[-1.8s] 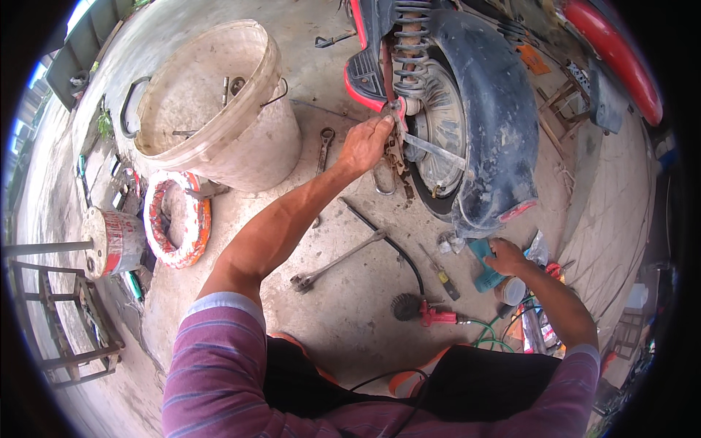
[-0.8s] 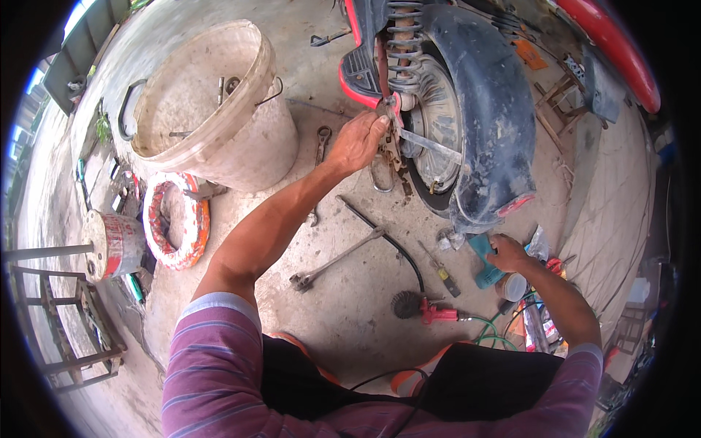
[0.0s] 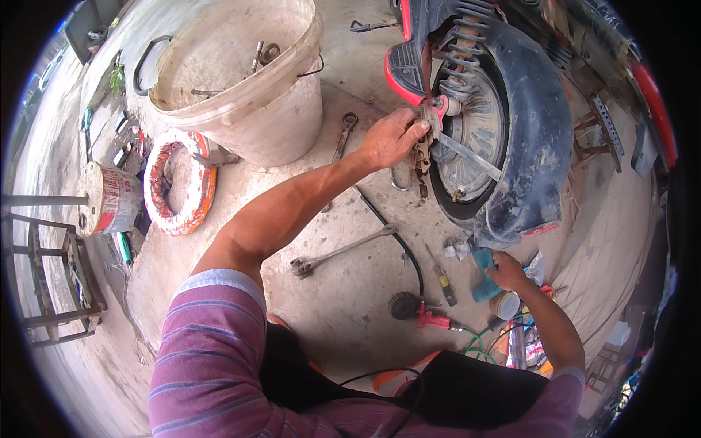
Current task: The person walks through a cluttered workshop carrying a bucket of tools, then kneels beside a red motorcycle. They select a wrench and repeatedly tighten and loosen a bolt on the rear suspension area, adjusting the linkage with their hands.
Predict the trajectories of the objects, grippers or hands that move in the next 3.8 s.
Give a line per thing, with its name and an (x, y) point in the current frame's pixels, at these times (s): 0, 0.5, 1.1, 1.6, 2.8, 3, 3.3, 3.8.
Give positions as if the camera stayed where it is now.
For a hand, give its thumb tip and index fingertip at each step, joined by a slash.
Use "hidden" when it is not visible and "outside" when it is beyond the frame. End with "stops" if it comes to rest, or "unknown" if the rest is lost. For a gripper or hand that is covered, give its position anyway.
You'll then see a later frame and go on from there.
left hand: (425, 125)/(412, 127) (423, 118)/(416, 129) (424, 122)/(417, 123) (424, 122)/(414, 125) (422, 120)/(412, 122) (420, 120)/(410, 124) (418, 117)/(408, 125) (416, 114)/(406, 125)

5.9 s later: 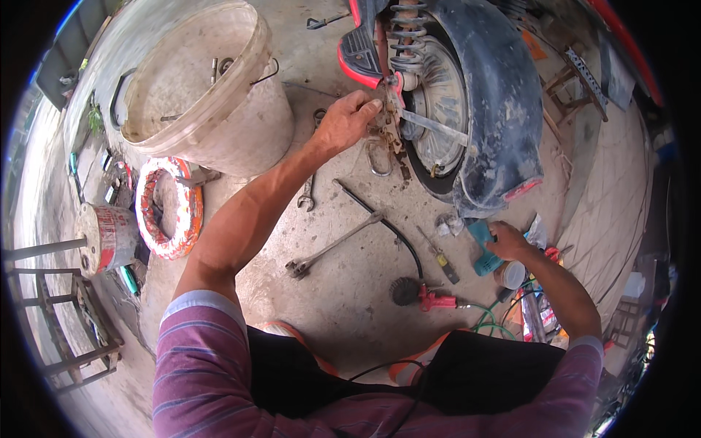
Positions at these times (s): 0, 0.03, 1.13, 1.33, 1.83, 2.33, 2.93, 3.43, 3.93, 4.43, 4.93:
left hand: (377, 98)/(372, 116) (378, 99)/(373, 117) (376, 95)/(377, 112) (376, 98)/(376, 119) (379, 96)/(379, 115) (380, 102)/(381, 119) (377, 92)/(378, 109) (377, 99)/(378, 117) (373, 107)/(369, 113) (341, 153)/(332, 141) (394, 117)/(387, 83)

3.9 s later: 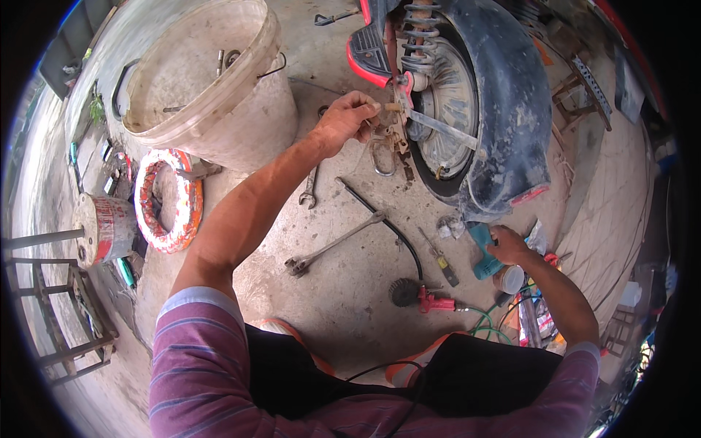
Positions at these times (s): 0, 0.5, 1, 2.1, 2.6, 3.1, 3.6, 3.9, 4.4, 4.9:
long wrench with socket end: (336, 241) (336, 241) (336, 241) (336, 236) (347, 146) (339, 146) (313, 162) (316, 198) stops
axle nut: (376, 107) hidden hidden (320, 178) stops
left hand: (378, 105)/(373, 111) (343, 151)/(334, 138) (399, 116)/(393, 81) (332, 246)/(330, 236) (355, 134)/(354, 160) (346, 129)/(345, 154) (324, 160)/(320, 171) (318, 191)/(310, 188) (403, 120)/(388, 88) (404, 115)/(394, 83)

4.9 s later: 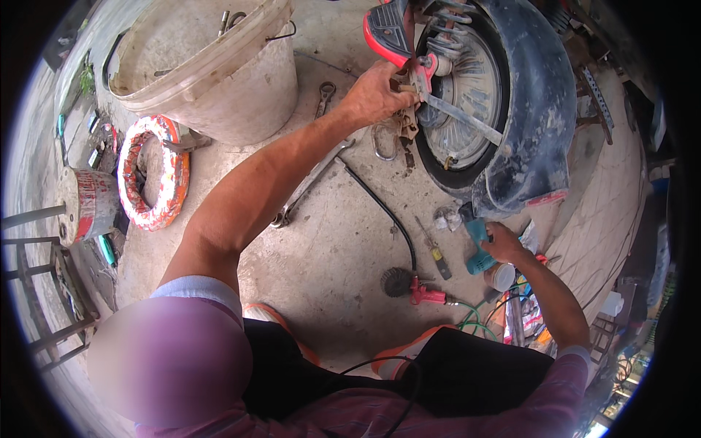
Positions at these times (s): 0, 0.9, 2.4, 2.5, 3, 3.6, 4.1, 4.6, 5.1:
long wrench with socket end: (313, 181) (313, 181) (341, 123) (339, 117) (346, 122) (343, 121) (315, 191) stops
left hand: (416, 99)/(408, 66) (413, 97)/(405, 64) (352, 112)/(351, 123) (353, 102)/(352, 114) (362, 113)/(357, 128) (359, 112)/(351, 127) (347, 151)/(337, 140) (414, 101)/(406, 69) (416, 98)/(410, 64)

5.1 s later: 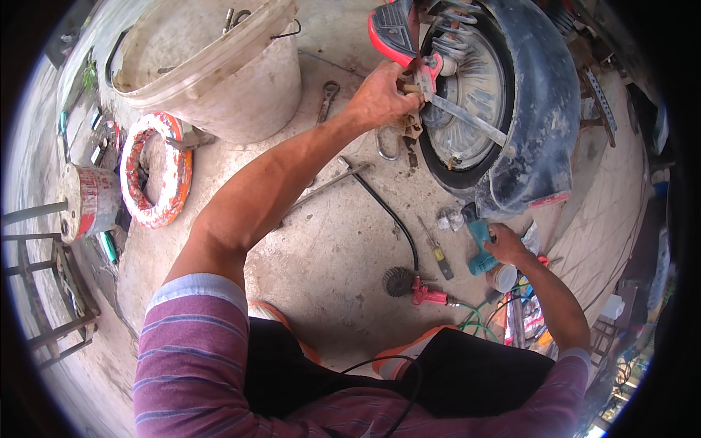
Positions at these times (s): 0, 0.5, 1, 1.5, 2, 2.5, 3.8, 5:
long wrench with socket end: (319, 189) (319, 189) (319, 189) (341, 199) (465, 254) (528, 227) (563, 167) (524, 158)
small metal axle plate: (417, 91) (416, 90) (387, 110) hidden hidden hidden hidden hidden
left hand: (420, 98)/(414, 64) (419, 97)/(414, 63) (384, 116)/(375, 99) (327, 205)/(329, 198) (428, 253)/(447, 243) outside unknown
right hand: (485, 244)/(489, 233) (487, 246)/(491, 231) (487, 247)/(491, 232) (454, 241)/(454, 225) (458, 284)/(453, 284) (491, 260)/(482, 264) (522, 180)/(518, 192) (480, 204)/(486, 189)

